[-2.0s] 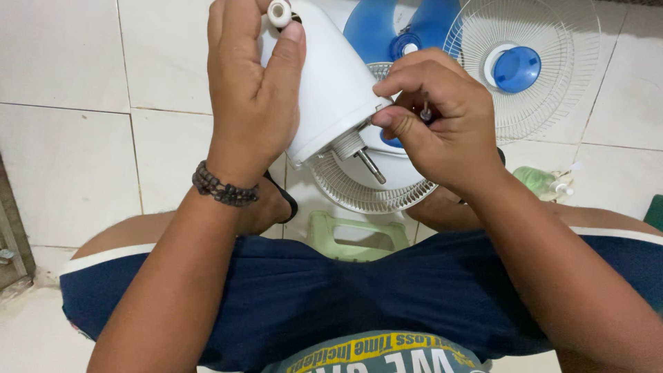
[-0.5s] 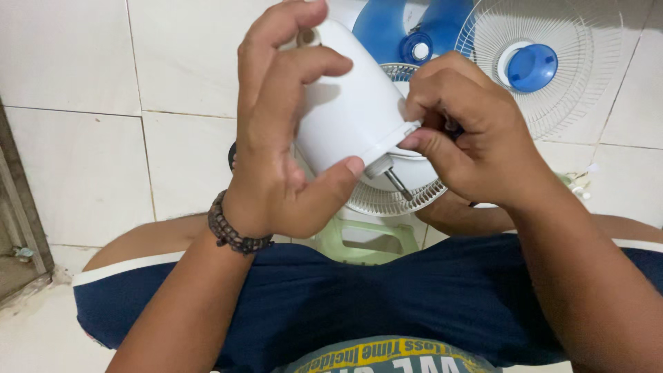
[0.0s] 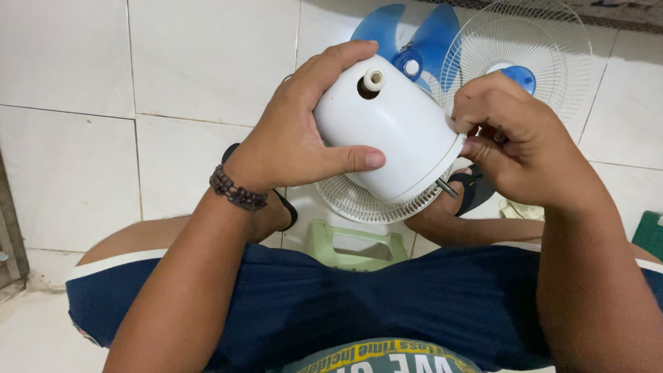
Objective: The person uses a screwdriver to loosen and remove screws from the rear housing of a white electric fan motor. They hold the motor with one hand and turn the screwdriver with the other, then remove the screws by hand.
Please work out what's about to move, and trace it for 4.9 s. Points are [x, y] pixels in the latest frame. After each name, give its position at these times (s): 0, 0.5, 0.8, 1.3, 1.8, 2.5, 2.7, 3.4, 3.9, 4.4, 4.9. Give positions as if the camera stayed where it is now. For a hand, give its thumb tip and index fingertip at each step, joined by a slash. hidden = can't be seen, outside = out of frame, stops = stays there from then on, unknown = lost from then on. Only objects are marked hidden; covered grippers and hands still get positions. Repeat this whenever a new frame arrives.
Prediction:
white fan motor housing: [388, 130] [409, 157] [407, 154] [411, 157] [412, 153] [415, 160] [413, 163] [413, 160] [412, 160] [414, 159] [406, 163]
purple-handled screwdriver: [499, 135] [518, 157] [522, 148] [562, 130] [547, 147] [519, 128] [491, 131] [437, 116] [435, 107] [458, 127] [441, 135]
left hand: [383, 167]/[367, 56] [393, 210]/[390, 89] [396, 202]/[392, 80] [401, 196]/[404, 77] [401, 189]/[401, 76] [403, 201]/[404, 86] [397, 207]/[402, 88] [400, 209]/[406, 92] [398, 210]/[405, 93] [399, 206]/[407, 96] [397, 141]/[396, 118]
right hand: [458, 147]/[457, 133] [474, 166]/[469, 146] [491, 164]/[476, 119] [523, 152]/[531, 84] [556, 168]/[557, 139] [531, 157]/[547, 132] [500, 159]/[513, 134] [466, 137]/[457, 118] [440, 123]/[444, 81] [468, 139]/[464, 102] [447, 178]/[462, 120]

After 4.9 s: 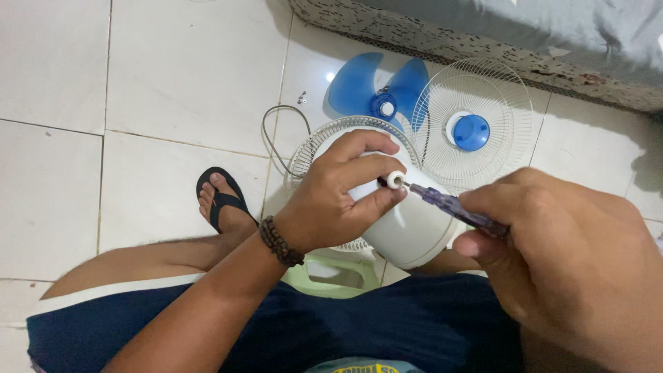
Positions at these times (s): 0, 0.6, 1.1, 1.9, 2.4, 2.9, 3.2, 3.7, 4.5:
white fan motor housing: [406, 216] [411, 218] [407, 221] [410, 217] [400, 205] [397, 205] [399, 206] [404, 234] [400, 232]
purple-handled screwdriver: [451, 206] [460, 231] [461, 244] [474, 261] [467, 173] [553, 107] [468, 143] [422, 218] [411, 227]
left hand: [398, 195]/[399, 175] [402, 208]/[404, 188] [392, 215]/[397, 196] [404, 212]/[397, 190] [397, 211]/[383, 157] [393, 209]/[374, 161] [394, 215]/[376, 172] [400, 239]/[383, 200] [391, 239]/[377, 197]
right hand: [452, 242]/[472, 199] [478, 273]/[482, 243] [499, 298]/[492, 260] [536, 328]/[515, 285] [518, 228]/[513, 194] [587, 137]/[599, 117] [477, 163]/[470, 151] [404, 226]/[390, 208] [402, 228]/[386, 206]

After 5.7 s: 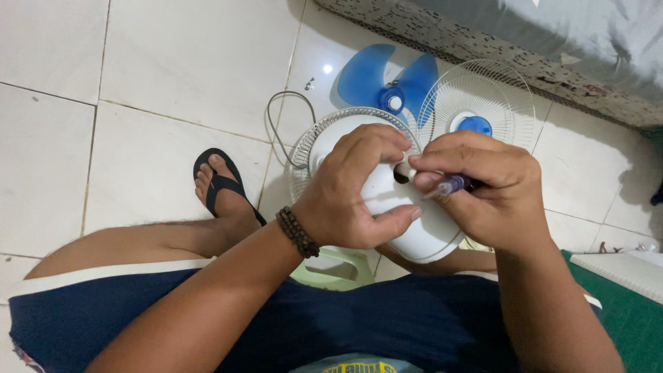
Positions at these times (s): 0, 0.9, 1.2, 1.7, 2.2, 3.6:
white fan motor housing: [410, 210] [387, 191] [371, 177] [380, 167] [361, 159] [359, 159]
purple-handled screwdriver: [451, 185] [464, 193] [442, 179] [436, 159] [452, 161] [431, 190]
left hand: [412, 210]/[398, 161] [375, 174]/[368, 137] [363, 157]/[360, 120] [376, 162]/[363, 128] [348, 157]/[342, 109] [342, 160]/[340, 94]
right hand: [428, 182]/[419, 160] [446, 215]/[444, 178] [414, 194]/[435, 176] [410, 180]/[433, 163] [403, 182]/[414, 161] [383, 194]/[408, 181]

